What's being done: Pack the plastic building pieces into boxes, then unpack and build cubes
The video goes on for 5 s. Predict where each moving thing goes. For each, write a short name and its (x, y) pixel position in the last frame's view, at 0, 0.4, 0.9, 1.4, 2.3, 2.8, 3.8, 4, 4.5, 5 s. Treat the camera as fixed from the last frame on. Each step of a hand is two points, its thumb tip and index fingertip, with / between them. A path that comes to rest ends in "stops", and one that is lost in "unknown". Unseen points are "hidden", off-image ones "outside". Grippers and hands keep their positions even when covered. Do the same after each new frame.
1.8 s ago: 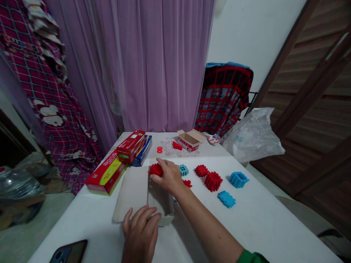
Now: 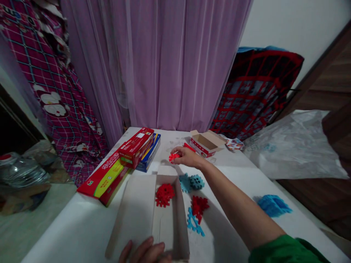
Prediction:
red cardboard box with white interior: hidden (168, 218) (169, 221) (168, 222) (169, 226) (168, 220) (169, 225) (170, 225) (170, 219) (170, 218)
small bright red gear piece: (173, 156) (163, 227) (163, 227) (163, 227) (163, 227) (163, 227) hidden hidden hidden hidden
red building cube: (245, 209) (245, 209) (245, 209) (238, 204) (162, 211) stops
red building cube: hidden hidden hidden hidden (248, 220) (238, 205) (168, 224) (164, 240) stops
right hand: (171, 163)/(169, 157) (177, 189)/(171, 181) (248, 196)/(247, 179) (238, 204)/(240, 187) (194, 212)/(183, 190) (233, 207)/(239, 191) (173, 251)/(160, 210) (182, 229)/(173, 196) (240, 206)/(241, 195) (238, 210)/(236, 196)

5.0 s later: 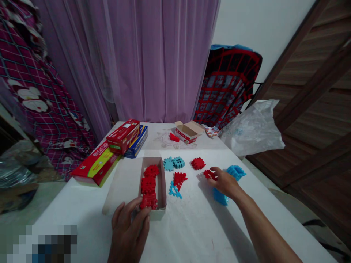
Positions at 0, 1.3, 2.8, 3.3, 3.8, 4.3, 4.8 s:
red square building piece: (198, 163) (197, 163) (149, 167) (148, 166) (147, 170) (149, 170) (151, 168)
right hand: (208, 178)/(208, 169) (199, 162)/(199, 153) (182, 160)/(177, 158) (153, 164)/(149, 165) (152, 163)/(147, 164) (159, 172)/(160, 165) (160, 177)/(158, 165)

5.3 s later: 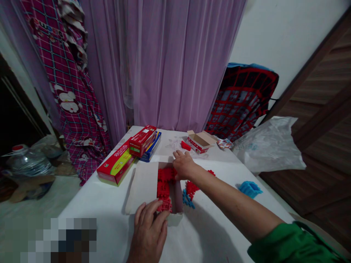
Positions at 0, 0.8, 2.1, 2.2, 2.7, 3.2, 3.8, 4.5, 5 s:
red square toothed tiles: (211, 174) (211, 174) (211, 174) (211, 174) (211, 174) (209, 171) (166, 171) (164, 188) (165, 188)
right hand: (175, 179)/(173, 165) (173, 181)/(172, 171) (174, 180)/(168, 182) (172, 182)/(164, 183) (208, 167)/(207, 161) (208, 174)/(208, 167) (170, 175)/(159, 164) (169, 197)/(158, 182) (169, 194)/(162, 186)

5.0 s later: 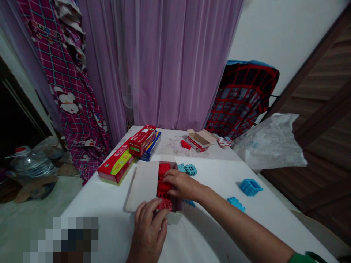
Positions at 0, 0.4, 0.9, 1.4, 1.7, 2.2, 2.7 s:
red square toothed tiles: (165, 188) (165, 193) (166, 204) (166, 204) (166, 204) (166, 204) hidden
red triangular building piece: (193, 186) (193, 186) (193, 186) (192, 187) (193, 189) (196, 186) (170, 194)
left hand: (161, 218)/(169, 212) (161, 218)/(168, 212) (160, 218)/(168, 211) (160, 217)/(168, 211) (160, 217)/(168, 212) (161, 217)/(168, 211) (159, 215)/(158, 205)
right hand: (169, 193)/(162, 185) (168, 197)/(161, 189) (186, 173)/(181, 174) (196, 194)/(184, 179) (196, 194)/(188, 189) (199, 187)/(192, 183) (171, 197)/(157, 191)

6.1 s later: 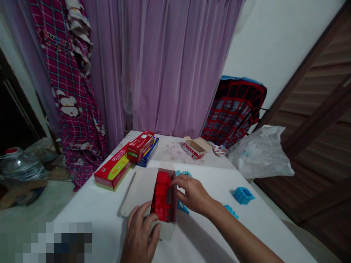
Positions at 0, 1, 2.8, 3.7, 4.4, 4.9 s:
red cardboard box with white interior: (163, 198) (163, 198) (161, 201) (160, 211) (160, 209) (158, 212)
smooth red plastic piece: (161, 192) (163, 180) (164, 184) hidden hidden hidden
left hand: (153, 224)/(157, 217) (153, 224)/(157, 217) (150, 238)/(149, 232) (134, 219)/(130, 204) (133, 217)/(119, 199) (134, 216)/(118, 201)
right hand: (178, 192)/(171, 189) (171, 184)/(166, 181) (174, 169)/(171, 167) (182, 196)/(177, 187) (171, 161)/(166, 164) (172, 170)/(171, 164)

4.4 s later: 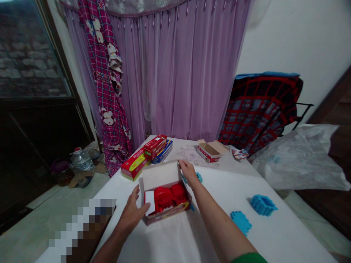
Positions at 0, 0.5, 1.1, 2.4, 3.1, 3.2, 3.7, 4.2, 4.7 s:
left hand: (146, 201)/(137, 186) (146, 200)/(136, 188) (134, 181)/(133, 174) (146, 203)/(153, 192) (146, 214)/(155, 202) (146, 213)/(156, 204) (151, 213)/(157, 196) (153, 216)/(159, 195) (151, 203)/(160, 177)
right hand: (178, 159)/(175, 162) (177, 166)/(178, 162) (183, 171)/(180, 171) (184, 195)/(177, 190) (184, 206)/(177, 198) (182, 207)/(176, 198) (182, 205)/(176, 194) (179, 207)/(173, 196) (210, 191)/(205, 180)

